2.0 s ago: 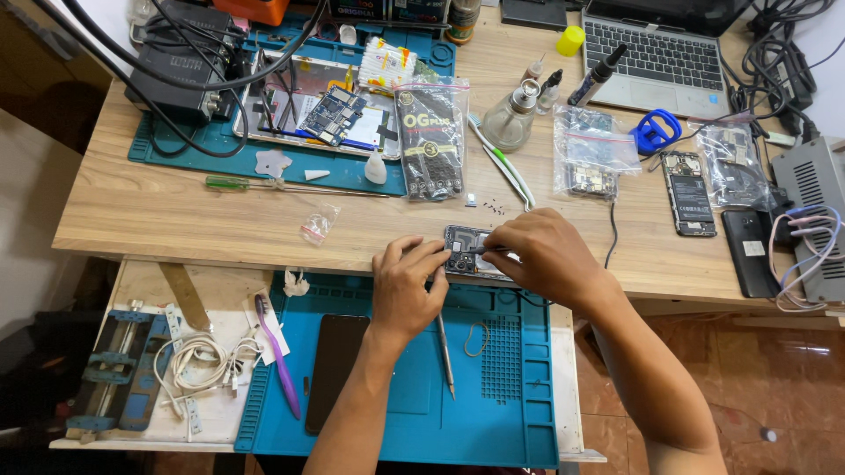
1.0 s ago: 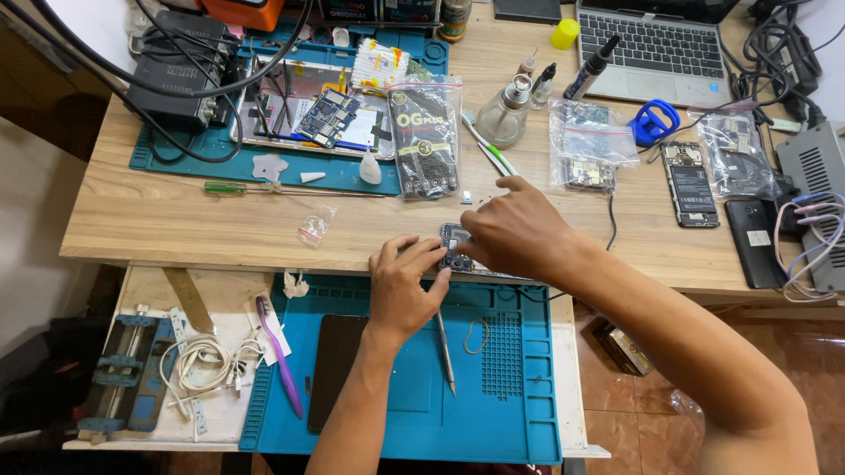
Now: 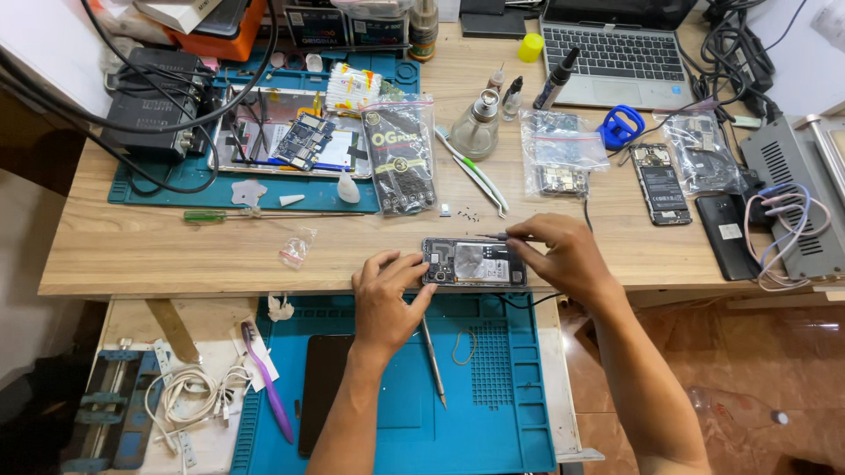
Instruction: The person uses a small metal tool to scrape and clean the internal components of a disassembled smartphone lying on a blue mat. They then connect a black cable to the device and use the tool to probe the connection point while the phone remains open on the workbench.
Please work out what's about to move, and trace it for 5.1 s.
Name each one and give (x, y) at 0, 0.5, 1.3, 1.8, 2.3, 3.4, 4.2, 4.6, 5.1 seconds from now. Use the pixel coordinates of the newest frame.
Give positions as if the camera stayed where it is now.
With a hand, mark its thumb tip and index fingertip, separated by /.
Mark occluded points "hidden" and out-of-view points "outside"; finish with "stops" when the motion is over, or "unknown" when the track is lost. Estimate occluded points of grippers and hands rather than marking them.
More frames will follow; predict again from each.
small metal precision screwdriver: (515, 237) (508, 244) (472, 277) (471, 276) (487, 262) (455, 251) (461, 252) stops
left hand: (431, 286)/(428, 268) (418, 270)/(415, 251) (425, 278)/(425, 272) (422, 276)/(422, 270) (424, 281)/(425, 266) (435, 286)/(426, 257) stops
right hand: (510, 242)/(504, 235) (500, 245)/(492, 237) (478, 279)/(467, 269) (471, 280)/(465, 269) (494, 264)/(484, 256) (459, 254)/(467, 244) (458, 263)/(459, 238) (465, 251)/(472, 245) (466, 249)/(472, 248)

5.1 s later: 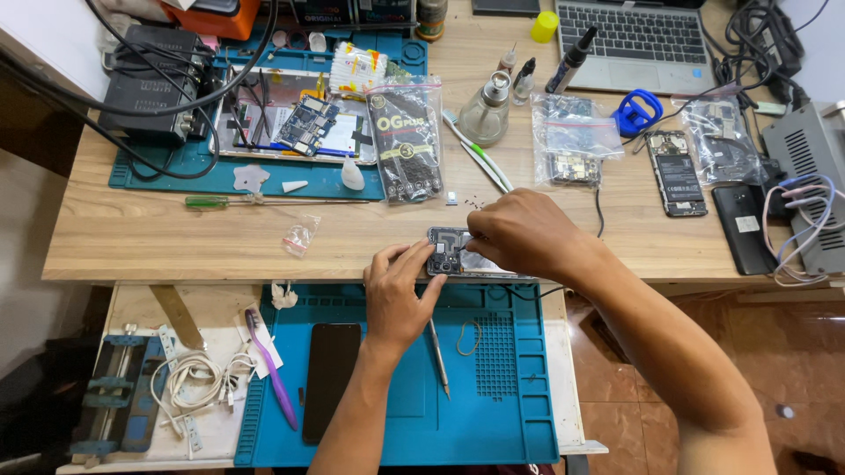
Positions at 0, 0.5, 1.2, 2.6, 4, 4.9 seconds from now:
small metal precision screwdriver: (470, 241) (529, 220) (496, 258) (489, 271) (437, 223) (436, 218)
left hand: (444, 275)/(434, 248) (443, 277)/(435, 249) (426, 266)/(430, 253) (434, 272)/(435, 266) (440, 272)/(432, 254) (438, 277)/(432, 255)
right hand: (474, 239)/(481, 238) (525, 222)/(521, 215) (501, 264)/(495, 254) (488, 276)/(477, 265) (430, 227)/(447, 209) (441, 218)/(434, 206)

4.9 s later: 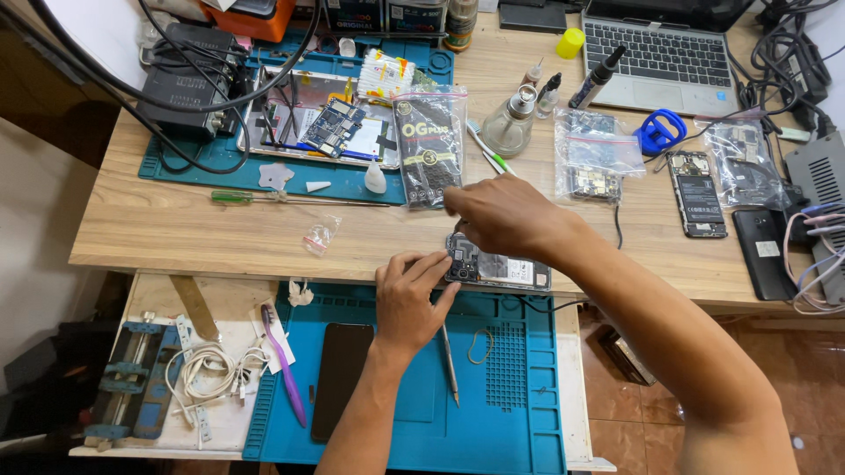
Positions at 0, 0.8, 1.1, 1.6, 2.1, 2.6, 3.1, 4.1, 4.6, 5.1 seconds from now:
small metal precision screwdriver: (458, 226) (462, 227) (542, 218) (549, 220) (498, 265) (494, 272) (487, 271) (490, 268) (490, 263) (483, 242)
left hand: (455, 284)/(450, 262) (457, 283)/(450, 263) (458, 284)/(452, 262) (460, 286)/(454, 262) (445, 271)/(447, 260) (433, 270)/(434, 270) (429, 268)/(432, 265) (429, 268)/(433, 263) (418, 269)/(436, 255) (435, 284)/(450, 264)
right hand: (464, 226)/(457, 214) (465, 227)/(474, 221) (540, 221)/(532, 214) (541, 223)/(537, 214) (499, 267)/(491, 257) (493, 275)/(484, 266) (488, 273)/(480, 265) (489, 269)/(485, 260) (486, 266)/(483, 257) (481, 246)/(481, 243)

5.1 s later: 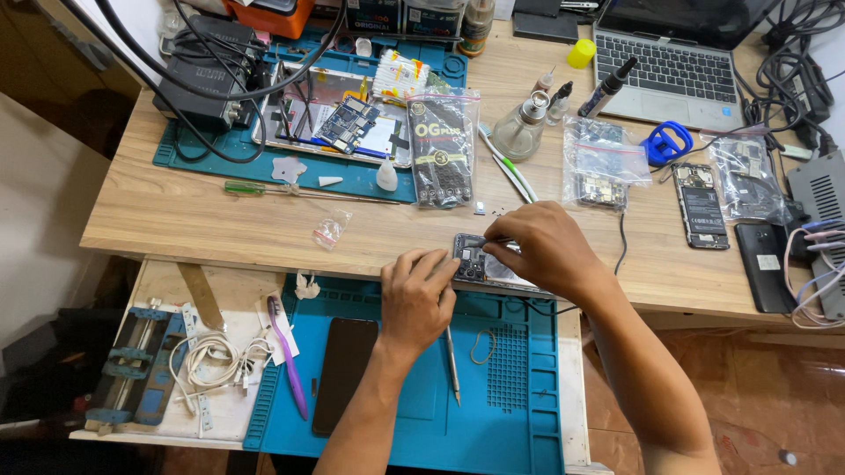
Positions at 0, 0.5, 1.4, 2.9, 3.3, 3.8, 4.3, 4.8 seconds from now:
small metal precision screwdriver: (494, 241) (474, 243) (467, 242) (482, 253) (479, 256) (470, 257) stops
right hand: (492, 246)/(492, 242) (479, 250)/(476, 241) (458, 245)/(480, 227) (484, 254)/(488, 253) (480, 260)/(483, 258) (464, 258)/(482, 250) (475, 268)/(466, 242) (473, 263)/(476, 254)

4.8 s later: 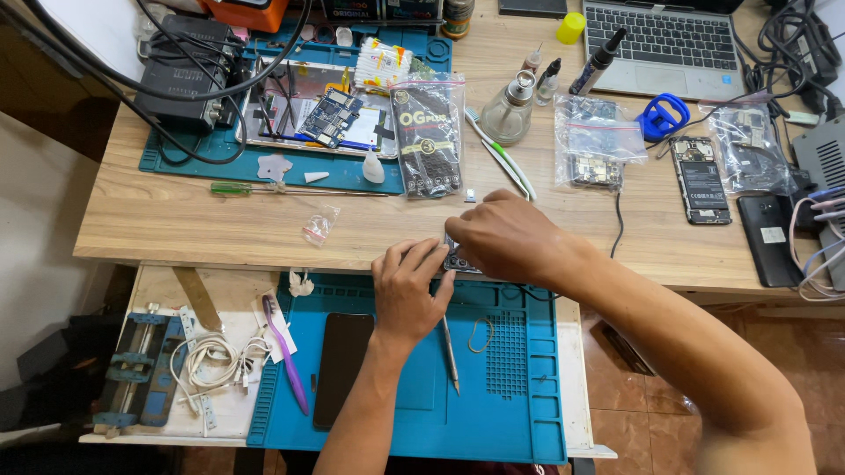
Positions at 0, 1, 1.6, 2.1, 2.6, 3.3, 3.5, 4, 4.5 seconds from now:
small metal precision screwdriver: (458, 248) (542, 211) (535, 209) (499, 259) (497, 262) (492, 267) (491, 267) (507, 284) (532, 296)
left hand: (451, 271)/(447, 248) (454, 273)/(450, 250) (455, 267)/(444, 238) (441, 260)/(446, 254) (432, 256)/(438, 260) (430, 265)/(418, 235) (432, 264)/(418, 237) (451, 271)/(434, 243) (477, 283)/(456, 251)
right hand: (461, 251)/(464, 242) (538, 213)/(535, 203) (530, 212)/(523, 202) (499, 260)/(489, 252) (501, 266)/(491, 256) (495, 268)/(485, 259) (490, 272)/(482, 261) (505, 292)/(505, 281) (526, 302)/(529, 294)

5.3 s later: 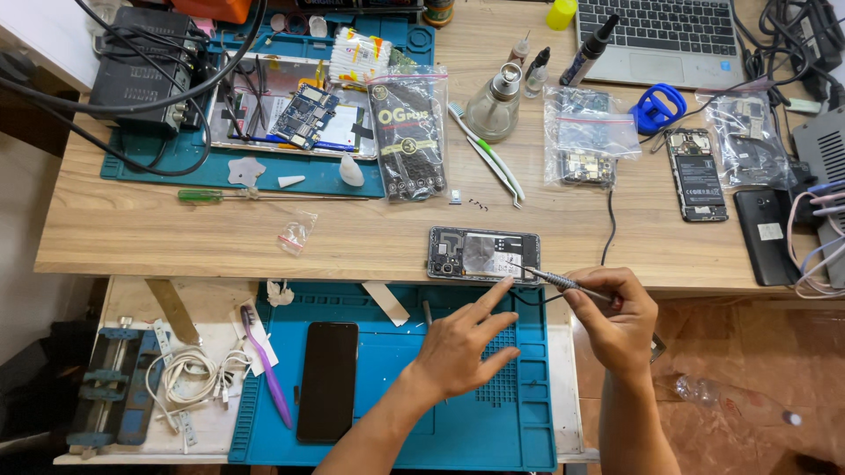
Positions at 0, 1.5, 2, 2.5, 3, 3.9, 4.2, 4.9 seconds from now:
small metal precision screwdriver: (564, 282) (573, 264) (554, 267) (551, 256) (547, 255) (552, 256) (552, 258) (545, 222)
left hand: (518, 351)/(516, 317) (511, 351)/(505, 332) (511, 350)/(504, 335) (511, 351)/(503, 336) (511, 351)/(501, 337) stops
right hand: (571, 292)/(583, 284) (573, 272)/(574, 264) (538, 265)/(583, 279) (529, 266)/(569, 257) (559, 259)/(559, 255) (547, 260)/(568, 255) (543, 259)/(580, 256) (534, 228)/(538, 218)

